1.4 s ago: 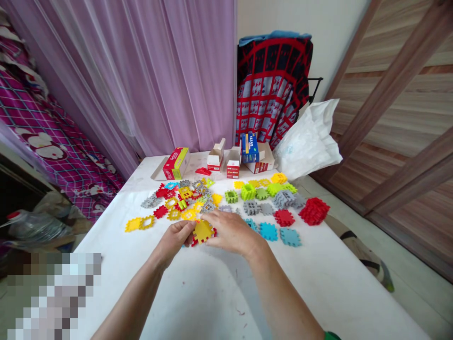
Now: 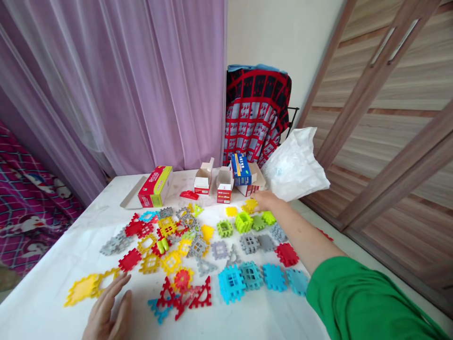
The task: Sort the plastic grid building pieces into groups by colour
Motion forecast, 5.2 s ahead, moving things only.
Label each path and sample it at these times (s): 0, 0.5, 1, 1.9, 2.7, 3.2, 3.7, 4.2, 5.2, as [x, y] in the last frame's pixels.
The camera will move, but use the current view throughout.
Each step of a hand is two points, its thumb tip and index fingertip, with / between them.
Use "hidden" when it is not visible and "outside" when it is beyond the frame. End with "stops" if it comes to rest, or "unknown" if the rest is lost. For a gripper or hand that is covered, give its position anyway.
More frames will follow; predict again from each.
yellow piece with round hole: [108, 280] [108, 280] [108, 280] [105, 286] [140, 282] [163, 284] [161, 283] [170, 285] hidden
left hand: [128, 295]/[128, 278] [127, 295]/[128, 278] [126, 286]/[128, 273] [81, 299]/[84, 282] [127, 286]/[136, 291] [151, 291]/[154, 289] [155, 296]/[155, 292] [155, 293]/[159, 299] [154, 291]/[163, 294]
right hand: [255, 211]/[250, 200] [252, 214]/[246, 203] [237, 207]/[231, 203] [112, 299]/[110, 291] [143, 299]/[138, 272] [172, 281]/[156, 274] [167, 297]/[160, 268] [167, 302]/[173, 277] [253, 203]/[266, 198]

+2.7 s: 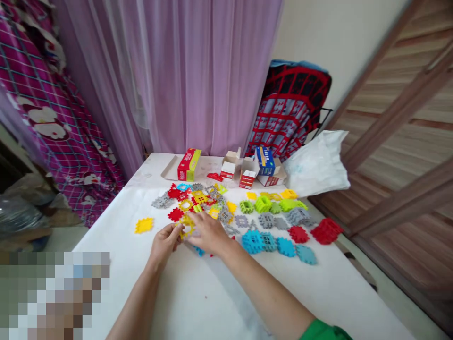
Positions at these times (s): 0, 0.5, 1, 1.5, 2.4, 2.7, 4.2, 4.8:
yellow piece with round hole: [187, 227] [203, 231] [202, 230] [208, 233] hidden hidden hidden hidden
solid yellow square piece: [144, 226] [144, 226] [144, 226] [144, 226] [144, 226] [144, 226] [144, 226] [160, 224]
left hand: [184, 224]/[184, 232] [201, 230]/[197, 233] [203, 233]/[198, 235] [203, 232]/[201, 239] [203, 230]/[203, 237] [203, 230]/[202, 238] [167, 222]/[164, 221] [159, 223]/[160, 227]
right hand: [191, 236]/[187, 219] [212, 229]/[200, 222] [208, 238]/[203, 220] [208, 241]/[211, 227] [273, 190]/[285, 188] [273, 192]/[285, 190] [273, 194]/[273, 194] [265, 201]/[263, 198]

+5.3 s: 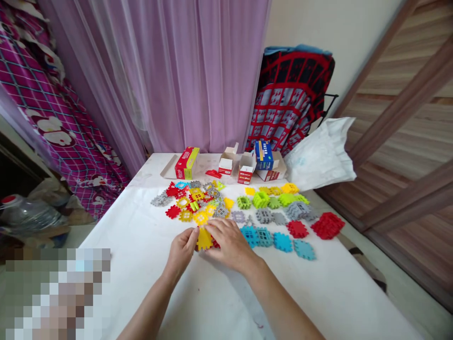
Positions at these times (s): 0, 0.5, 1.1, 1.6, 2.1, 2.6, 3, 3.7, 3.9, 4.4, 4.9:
solid yellow square piece: [204, 239] [232, 228] [249, 186] [249, 189] [249, 190] hidden hidden hidden hidden hidden hidden
small yellow wedge piece: [229, 203] [229, 203] [229, 203] [229, 203] [228, 201] [229, 188] [226, 199] [249, 188] stops
left hand: [201, 228]/[201, 242] [191, 224]/[194, 232] [179, 218]/[186, 227] stops
right hand: [206, 249]/[202, 229] [234, 240]/[232, 223] [251, 190]/[250, 181] [253, 192]/[247, 185] [231, 209]/[226, 201] [232, 191]/[231, 189] [232, 194]/[231, 190] [249, 188]/[252, 182] [248, 190]/[252, 184] [238, 189]/[240, 188] [224, 197]/[226, 195]

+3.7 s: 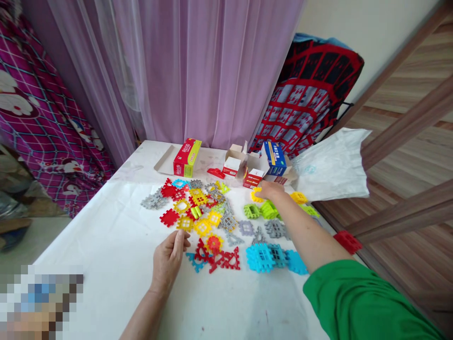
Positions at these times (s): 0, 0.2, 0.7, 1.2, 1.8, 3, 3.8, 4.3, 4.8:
grey square lattice piece: [228, 222] [228, 222] [228, 222] [228, 222] [228, 224] [198, 241] [201, 237] [265, 216] [276, 225]
left hand: [184, 231]/[188, 239] [184, 231]/[188, 240] [184, 230]/[188, 239] [182, 230]/[188, 238] [183, 229]/[189, 238] [192, 234]/[192, 240] [197, 240]/[192, 239] [193, 235]/[198, 237] [196, 236]/[197, 237]
right hand: [256, 194]/[259, 187] [255, 196]/[258, 189] [246, 194]/[247, 194] [228, 203]/[230, 200] [225, 215]/[230, 209] [202, 248]/[199, 227] [199, 246]/[203, 226] [264, 227]/[255, 209] [285, 233]/[272, 217]

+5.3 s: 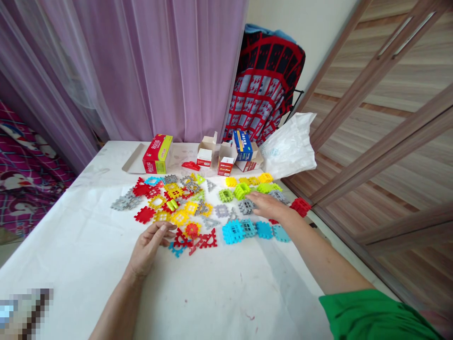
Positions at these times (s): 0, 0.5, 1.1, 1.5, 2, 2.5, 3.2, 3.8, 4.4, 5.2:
grey square lattice piece: [246, 205] [246, 206] [254, 200] [275, 196] [275, 197] [275, 197] hidden hidden hidden hidden
left hand: [169, 226]/[173, 228] [169, 226]/[173, 228] [169, 225]/[172, 228] [170, 225]/[172, 227] [169, 225]/[172, 228] [168, 227]/[171, 229] [180, 241]/[177, 231] [140, 199]/[136, 192] [163, 194]/[157, 190] [202, 186]/[193, 177]
right hand: [255, 210]/[244, 198] [254, 210]/[244, 199] [259, 207]/[247, 193] [286, 197]/[273, 188] [284, 199]/[269, 188] [256, 208]/[249, 206] [275, 189]/[268, 185] [285, 190]/[280, 184] [275, 188]/[271, 183] [296, 172]/[295, 168]

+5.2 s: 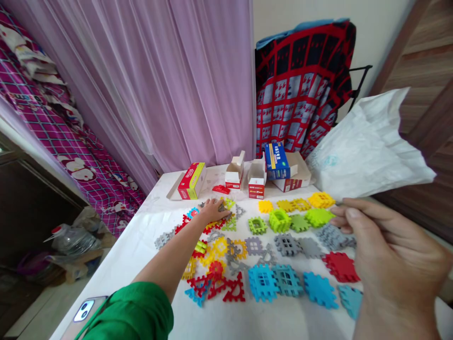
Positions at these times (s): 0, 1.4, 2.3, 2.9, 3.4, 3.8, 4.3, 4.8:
grey square window piece: hidden hidden [249, 238] [265, 230] [251, 238] [258, 243] [277, 223] [298, 225]
left hand: [231, 211]/[224, 201] [240, 236]/[242, 229] [246, 247]/[243, 231] [257, 241]/[251, 217] [249, 245]/[248, 233] [253, 249]/[251, 235] [272, 234]/[265, 217] [291, 222]/[283, 223]
right hand: [347, 207]/[347, 197] [313, 210]/[307, 201] [348, 210]/[339, 201] [290, 230]/[285, 234] [302, 233]/[293, 229] [302, 233]/[294, 227] [293, 231]/[291, 240] [311, 230]/[315, 241]

